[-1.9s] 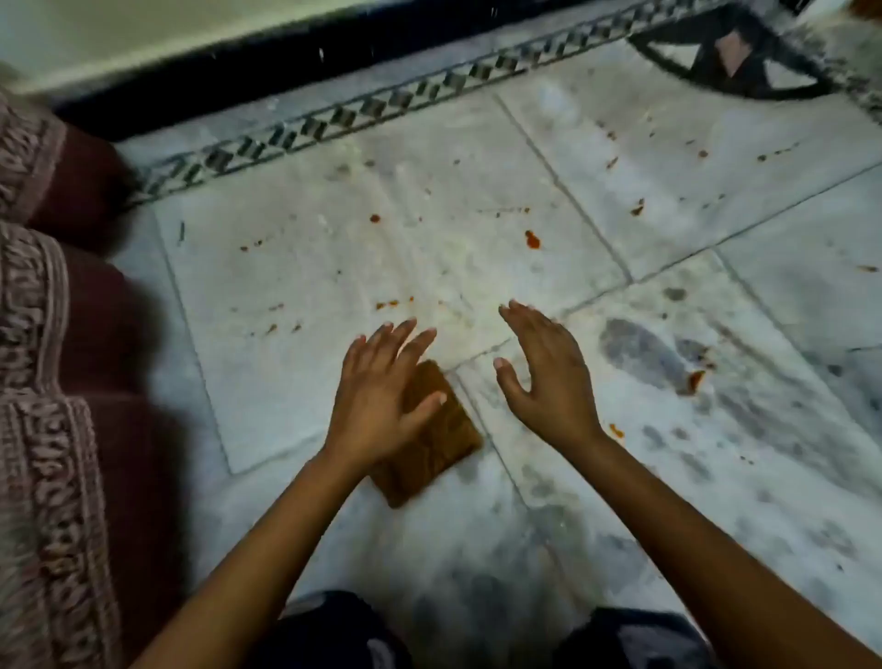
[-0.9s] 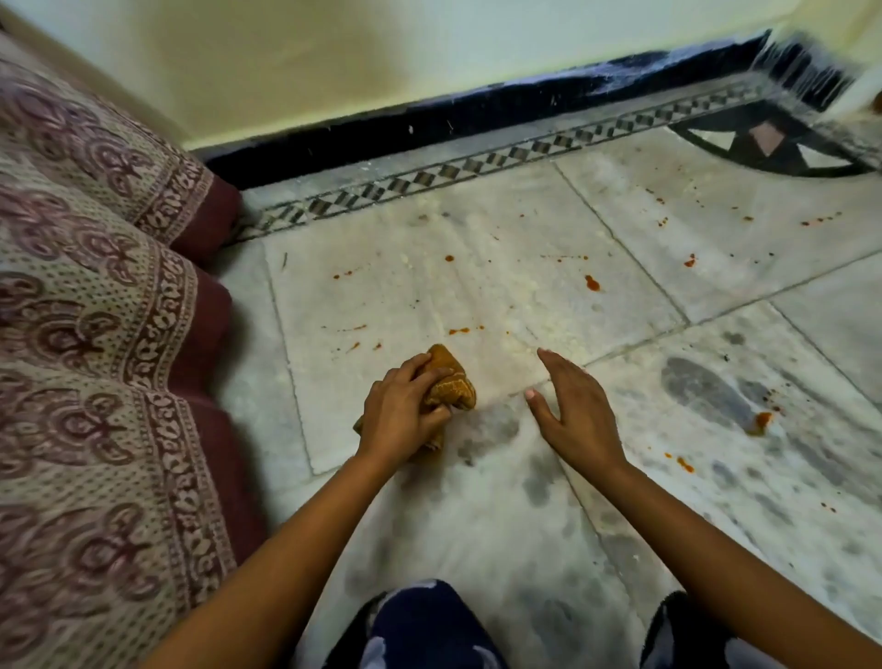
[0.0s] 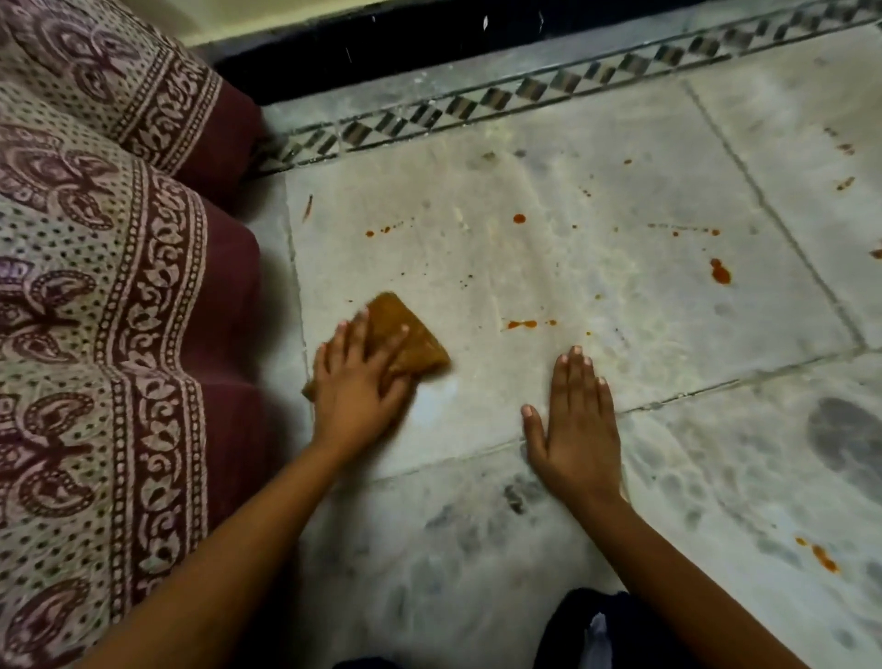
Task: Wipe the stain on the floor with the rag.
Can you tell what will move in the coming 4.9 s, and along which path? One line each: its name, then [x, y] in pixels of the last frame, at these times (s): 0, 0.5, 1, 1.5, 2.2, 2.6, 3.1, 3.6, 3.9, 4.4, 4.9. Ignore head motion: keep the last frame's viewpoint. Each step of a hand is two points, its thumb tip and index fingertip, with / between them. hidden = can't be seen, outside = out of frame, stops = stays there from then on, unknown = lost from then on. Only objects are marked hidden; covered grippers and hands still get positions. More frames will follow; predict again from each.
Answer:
folded brown rag: [378, 359] [360, 333] [362, 331] [383, 305] [438, 292] [450, 323] [484, 311] [535, 274] [539, 324] [477, 331] [408, 340]
left hand: [408, 375]/[401, 327] [397, 336]/[385, 293] [403, 324]/[386, 287] [420, 303]/[411, 264] [471, 288]/[466, 253] [483, 333]/[486, 292] [515, 332]/[526, 290] [566, 293]/[575, 255] [561, 365]/[582, 324] [502, 360]/[523, 319] [438, 366]/[456, 321]
right hand: [531, 402]/[566, 354] [531, 402]/[567, 357] [531, 402]/[568, 357] [531, 403]/[570, 356] [533, 401]/[570, 357] [584, 391]/[627, 353] [591, 391]/[643, 357] [596, 390]/[650, 362] [594, 389]/[648, 362] [596, 390]/[650, 358] [548, 343]/[600, 302]

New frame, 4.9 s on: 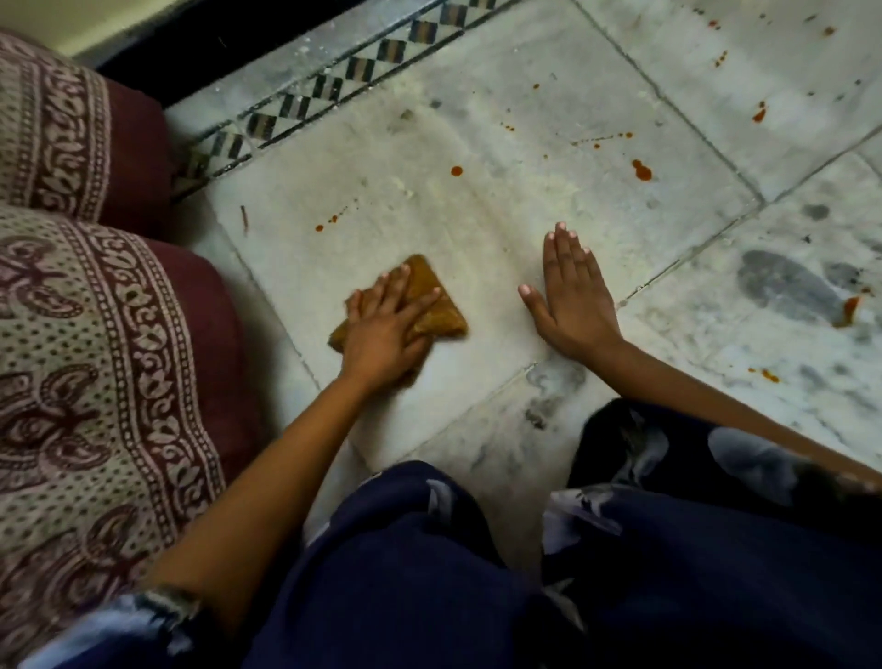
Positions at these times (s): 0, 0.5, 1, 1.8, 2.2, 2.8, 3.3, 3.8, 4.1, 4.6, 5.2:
folded brown rag: [401, 319] [346, 305] [337, 266] [338, 178] [350, 187] [396, 160] [378, 190] [441, 140] [498, 168] [493, 172] [450, 133]
left hand: [434, 332]/[434, 287] [376, 312]/[365, 271] [370, 274]/[358, 235] [379, 175]/[361, 146] [386, 181]/[372, 150] [434, 155]/[420, 127] [405, 188]/[398, 154] [475, 143]/[466, 113] [527, 193]/[534, 161] [514, 201]/[530, 167] [479, 142]/[475, 109]
right hand: [525, 281]/[556, 231] [484, 276]/[512, 232] [486, 276]/[512, 231] [486, 274]/[512, 232] [529, 239]/[555, 198] [530, 241]/[556, 198] [529, 239]/[555, 202] [548, 217]/[576, 178] stops

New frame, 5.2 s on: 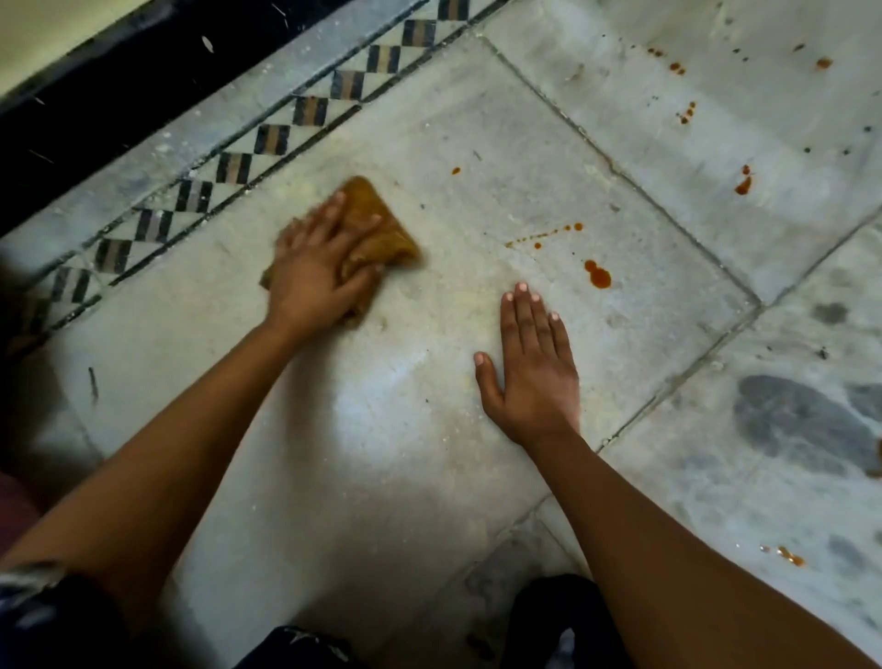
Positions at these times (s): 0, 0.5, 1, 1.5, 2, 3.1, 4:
folded brown rag: [343, 251] [407, 224] [457, 242] [483, 241] [547, 242] [515, 229] [523, 300]
left hand: [382, 261]/[376, 213] [444, 232]/[440, 183] [499, 265]/[501, 212] [525, 269]/[522, 217] [591, 272]/[593, 217] [562, 234]/[556, 183] [563, 335]/[562, 270]
right hand: [483, 349]/[513, 294] [482, 349]/[513, 294] [529, 341]/[564, 290] [616, 325]/[667, 289] [617, 325]/[666, 291] [654, 354]/[701, 312] [649, 353]/[699, 312]

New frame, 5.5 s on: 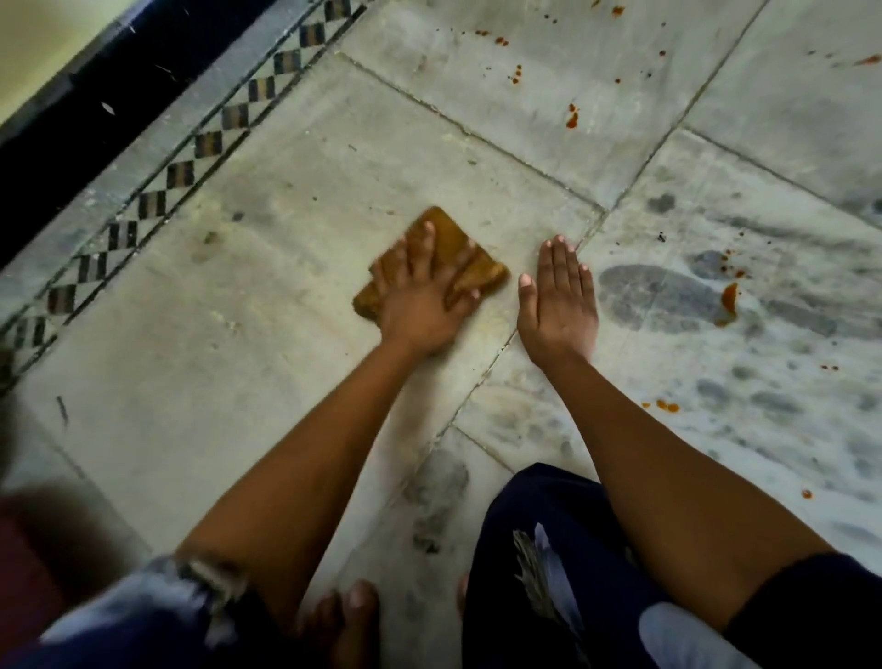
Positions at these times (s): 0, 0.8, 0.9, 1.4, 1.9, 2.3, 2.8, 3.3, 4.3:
folded brown rag: [430, 276] [319, 289] [286, 242] [362, 212] [336, 221] [322, 196] [470, 39] [495, 87] [569, 116]
left hand: [479, 291]/[468, 241] [352, 306]/[353, 259] [323, 235]/[311, 196] [386, 231]/[396, 185] [352, 224]/[353, 184] [300, 147]/[341, 159] outside/[507, 2] [511, 35]/[509, 50] [600, 129]/[599, 96]
right hand: [529, 275]/[553, 239] [500, 256]/[533, 216] [496, 257]/[530, 216] [496, 258]/[531, 219] [495, 258]/[530, 220] [503, 220]/[536, 167] [691, 148]/[714, 84] [647, 129]/[682, 82] [639, 114]/[669, 94]

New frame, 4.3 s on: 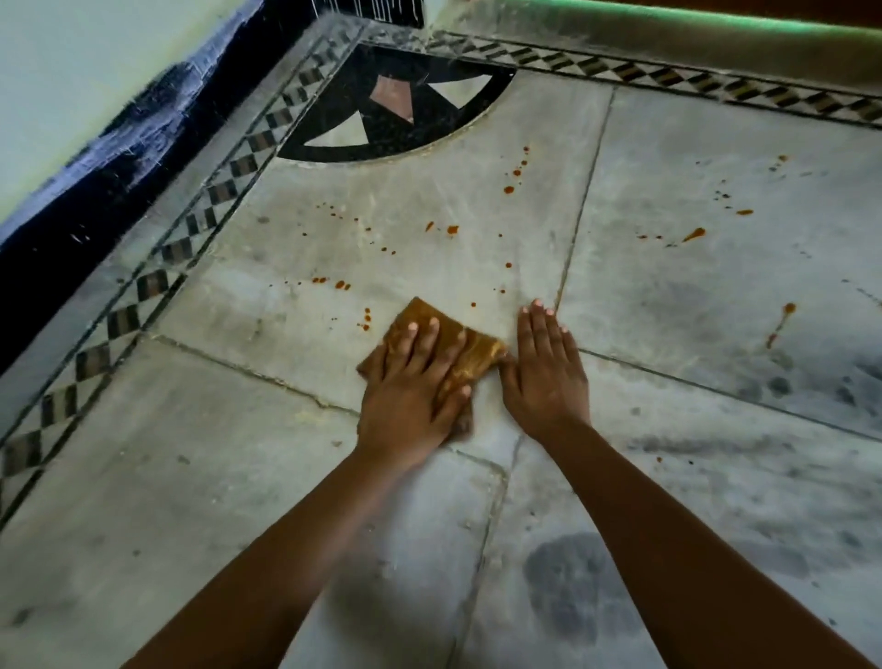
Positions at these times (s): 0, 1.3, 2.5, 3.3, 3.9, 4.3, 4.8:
folded brown rag: [430, 367] [413, 336] [265, 275] [270, 236] [307, 200] [312, 237] [319, 254]
left hand: [467, 381]/[456, 332] [444, 353]/[431, 302] [298, 268]/[278, 239] [292, 227]/[273, 202] [329, 186]/[312, 167] [333, 237]/[322, 206] [341, 253]/[331, 223]
right hand: [504, 349]/[527, 307] [502, 349]/[528, 308] [412, 345]/[439, 295] stops

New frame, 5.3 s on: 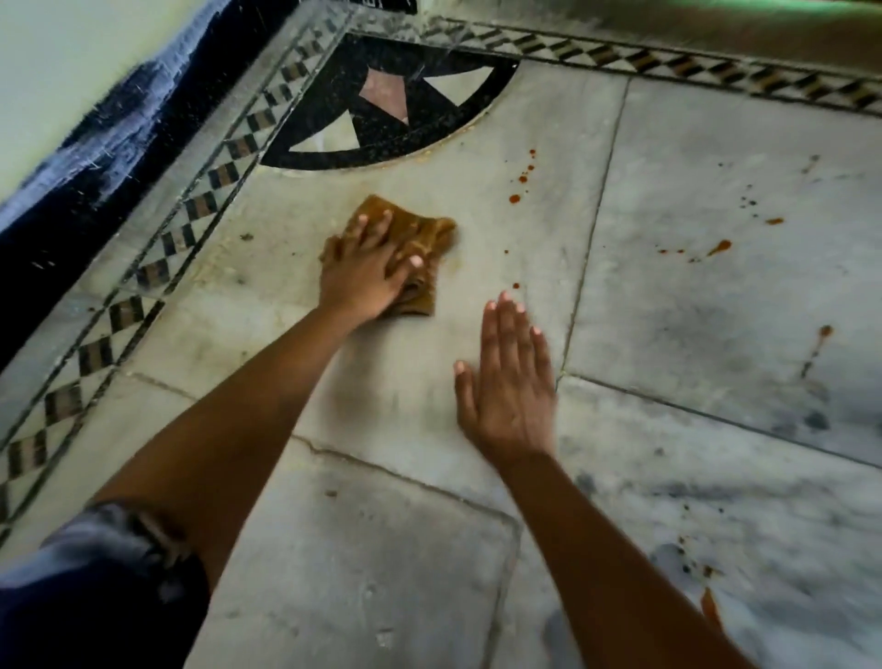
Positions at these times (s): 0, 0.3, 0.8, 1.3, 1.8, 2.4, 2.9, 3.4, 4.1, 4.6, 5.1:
folded brown rag: [393, 254] [435, 216] [444, 172] [495, 127] [529, 149] [555, 179] [517, 198] [506, 254] [457, 373] [469, 299] [462, 255]
left hand: [414, 253]/[403, 222] [481, 213]/[452, 178] [479, 177]/[461, 143] [529, 118]/[512, 102] [570, 156]/[556, 123] [586, 187]/[585, 154] [548, 203]/[541, 168] [541, 256]/[526, 219] [481, 396]/[482, 344] [508, 320]/[491, 267] [518, 268]/[486, 220]
right hand: [464, 356]/[495, 305] [548, 288]/[586, 245] [547, 289]/[586, 248] [547, 290]/[585, 252] [547, 290]/[581, 255] [548, 290]/[583, 256] [558, 288]/[586, 251] [573, 279]/[607, 236] [574, 327]/[602, 283] stops

